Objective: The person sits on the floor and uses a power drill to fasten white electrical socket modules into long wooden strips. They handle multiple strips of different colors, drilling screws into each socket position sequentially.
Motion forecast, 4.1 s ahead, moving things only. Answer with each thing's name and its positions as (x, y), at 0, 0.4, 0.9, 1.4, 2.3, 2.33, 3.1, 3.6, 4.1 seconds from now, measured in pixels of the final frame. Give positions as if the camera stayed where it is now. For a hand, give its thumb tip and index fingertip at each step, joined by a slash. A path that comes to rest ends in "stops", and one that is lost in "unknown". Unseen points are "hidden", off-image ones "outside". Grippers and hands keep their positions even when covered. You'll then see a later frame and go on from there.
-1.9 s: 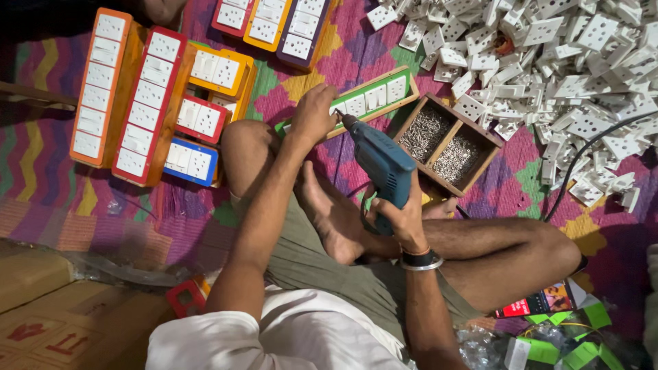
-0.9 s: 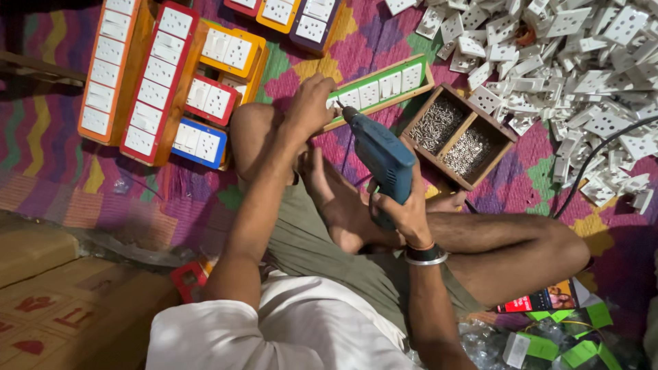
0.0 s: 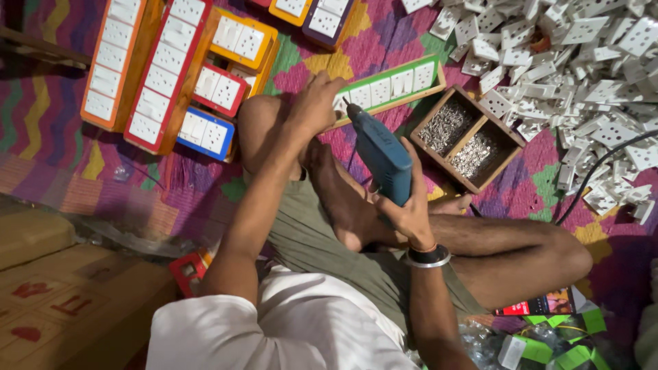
blue power drill: (382, 156) (376, 156) (375, 158) (375, 158) (356, 161) (356, 161) (406, 158) (513, 172) (501, 158)
green socket strip: (374, 94) (376, 95) (377, 96) (378, 96) (375, 96) (375, 96) (374, 91) (370, 90) (390, 76)
left hand: (338, 110)/(342, 87) (334, 108)/(334, 91) (328, 104)/(333, 94) (330, 107)/(333, 95) (320, 113)/(317, 95) (320, 113)/(317, 95) (323, 102)/(320, 88) (327, 97)/(323, 88) (370, 109)/(359, 62)
right hand: (374, 198)/(402, 137) (372, 199)/(395, 140) (372, 201)/(394, 141) (371, 198)/(393, 140) (360, 204)/(371, 143) (360, 204)/(372, 143) (396, 196)/(419, 150) (512, 216)/(492, 189) (503, 196)/(487, 177)

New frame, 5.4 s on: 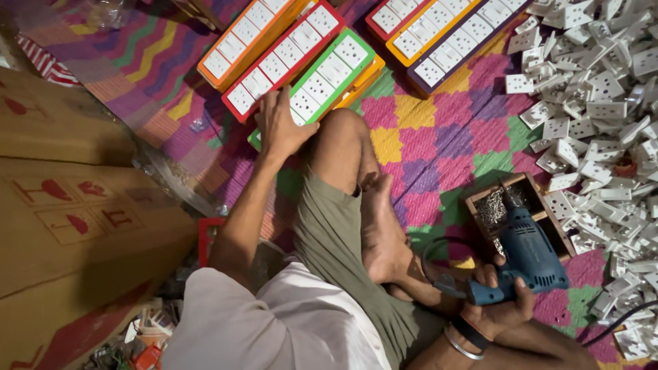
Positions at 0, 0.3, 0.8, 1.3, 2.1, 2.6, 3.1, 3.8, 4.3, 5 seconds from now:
blue power drill: (528, 255) (529, 254) (520, 243) (532, 254) (558, 258) (554, 262) (578, 272) (568, 238) (570, 235) (580, 241)
green socket strip: (314, 90) (316, 87) (326, 82) stops
purple socket strip: (471, 33) (471, 33) (471, 33) (499, 27) (492, 128) (513, 142) (520, 137) (500, 140) (507, 145) (503, 148)
long wooden box base: (479, 48) (488, 46) (501, 43) (512, 41) (470, 142) (499, 156) (501, 152) (488, 151) (495, 156) (490, 160)
left hand: (314, 126)/(287, 86) (316, 118)/(294, 83) (416, 102)/(410, 60) (469, 72)/(469, 38) (458, 149)/(472, 108) (488, 156)/(504, 112) (504, 144)/(519, 110) (528, 145)/(555, 129) (533, 150)/(561, 135) (530, 150)/(561, 133)
right hand: (520, 284)/(509, 257) (521, 284)/(504, 263) (510, 275)/(505, 252) (515, 280)/(503, 261) (538, 276)/(520, 255) (530, 275)/(536, 258) (544, 285)/(575, 269) (528, 252)/(551, 238) (533, 250)/(553, 235) (540, 255)/(562, 239)

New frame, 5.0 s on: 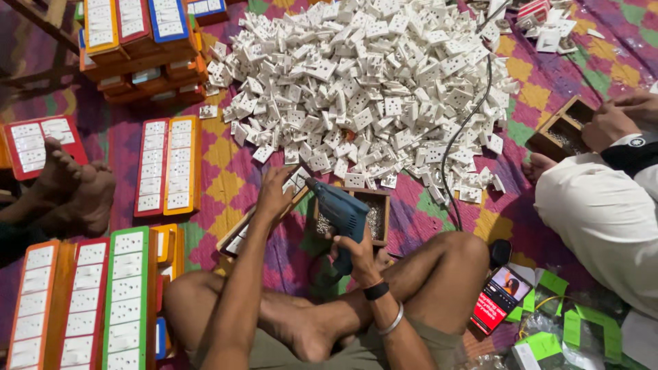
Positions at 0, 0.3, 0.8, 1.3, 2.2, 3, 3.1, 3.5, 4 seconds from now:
blue power drill: (342, 213) (336, 220) (333, 222) (332, 222) (318, 226) (310, 232) (311, 233) (306, 241) (298, 243)
left hand: (291, 191)/(290, 170) (291, 194)/(283, 176) (289, 198)/(283, 184) (286, 202)/(281, 182) (282, 208)/(277, 189) (273, 212)/(268, 202) (273, 213)/(269, 203) (264, 221)/(261, 204) (260, 225)/(252, 215)
right hand: (337, 241)/(339, 219) (330, 249)/(329, 236) (328, 250)/(326, 234) (326, 252)/(324, 233) (315, 254)/(318, 234) (310, 261)/(312, 241) (308, 260)/(311, 241) (307, 268)/(307, 247) (300, 272)/(301, 248)

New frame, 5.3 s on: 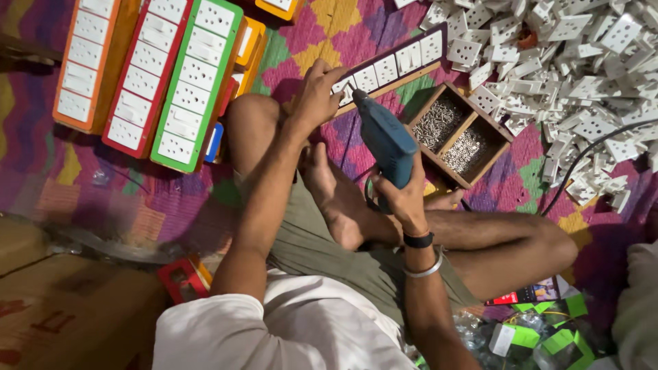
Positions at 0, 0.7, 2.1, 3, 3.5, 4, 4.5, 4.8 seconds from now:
blue power drill: (388, 140) (376, 144) (358, 148) (499, 150) (484, 141) (483, 141) (475, 132) (473, 126)
purple socket strip: (372, 75) (376, 77) (371, 77) (386, 60) (379, 42) (357, 48) (369, 60) (365, 61)
long wooden box base: (378, 91) (375, 89) (366, 90) (465, 79) (465, 79) (465, 79) (465, 79) (448, 93)
left hand: (341, 93)/(345, 68) (336, 92)/(338, 80) (316, 101)/(318, 90) (452, 17)/outside (323, 49)/(313, 28) (297, 64)/(287, 49) (336, 84)/(321, 53) (404, 47)/(401, 17)
right hand: (375, 177)/(401, 129) (369, 179)/(394, 129) (357, 182)/(374, 129) (483, 175)/(483, 154) (473, 170)/(457, 153) (470, 169)/(455, 155) (463, 163)/(455, 141) (455, 154)/(450, 135)

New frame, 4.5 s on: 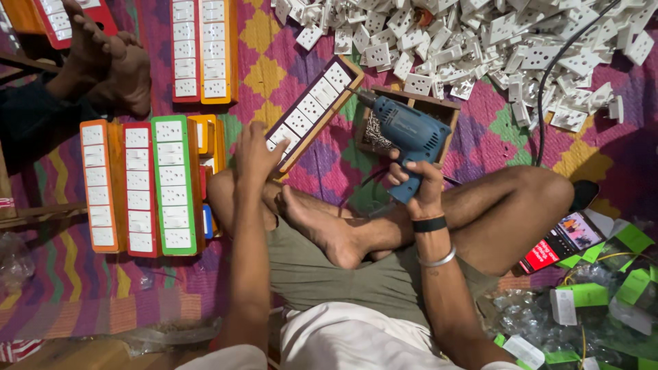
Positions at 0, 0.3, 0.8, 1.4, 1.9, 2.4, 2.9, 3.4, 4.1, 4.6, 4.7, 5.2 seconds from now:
blue power drill: (410, 132) (404, 127) (401, 127) (398, 127) (397, 125) (390, 133) (388, 131) (389, 133) (388, 131) (385, 142) stops
left hand: (287, 142)/(264, 125) (330, 86)/(317, 65) (336, 88)/(331, 70) (334, 89)/(330, 72) (336, 94)/(331, 70) (329, 97)/(322, 81) (328, 98)/(320, 82) (327, 99)/(321, 85) (329, 100)/(324, 82) (321, 106)/(315, 93) stops
right hand: (411, 164)/(399, 146) (399, 160)/(390, 143) (396, 157)/(384, 147) (395, 154)/(383, 148) (395, 153)/(385, 147) (388, 165)/(377, 149) (389, 164)/(376, 156) (389, 164)/(375, 157) (388, 164)/(377, 156) (382, 174)/(373, 154) (384, 173)/(373, 156) (378, 171)/(372, 153)

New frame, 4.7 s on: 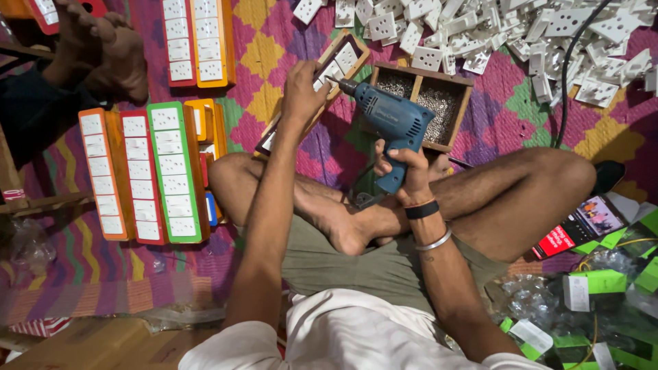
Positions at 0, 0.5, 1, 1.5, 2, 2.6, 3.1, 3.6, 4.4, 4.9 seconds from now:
blue power drill: (394, 118) (391, 117) (379, 129) (381, 130) (375, 142) (369, 140) (368, 139) (355, 149) (353, 154) (343, 157)
left hand: (327, 84)/(320, 71) (325, 86)/(319, 70) (314, 98)/(308, 84) (314, 98)/(310, 87) (306, 117)/(301, 92) (302, 112)/(296, 102) (304, 116)/(298, 98) (291, 127)/(285, 116) (293, 138)/(287, 116) (292, 136)/(284, 124)
right hand: (394, 154)/(383, 135) (388, 151)/(382, 132) (380, 167)/(372, 144) (379, 163)/(373, 145) (377, 176)/(368, 158) (373, 175)/(362, 152) (370, 175)/(360, 157) (360, 186)/(349, 162) (354, 191)/(346, 162) (348, 196)/(341, 167)

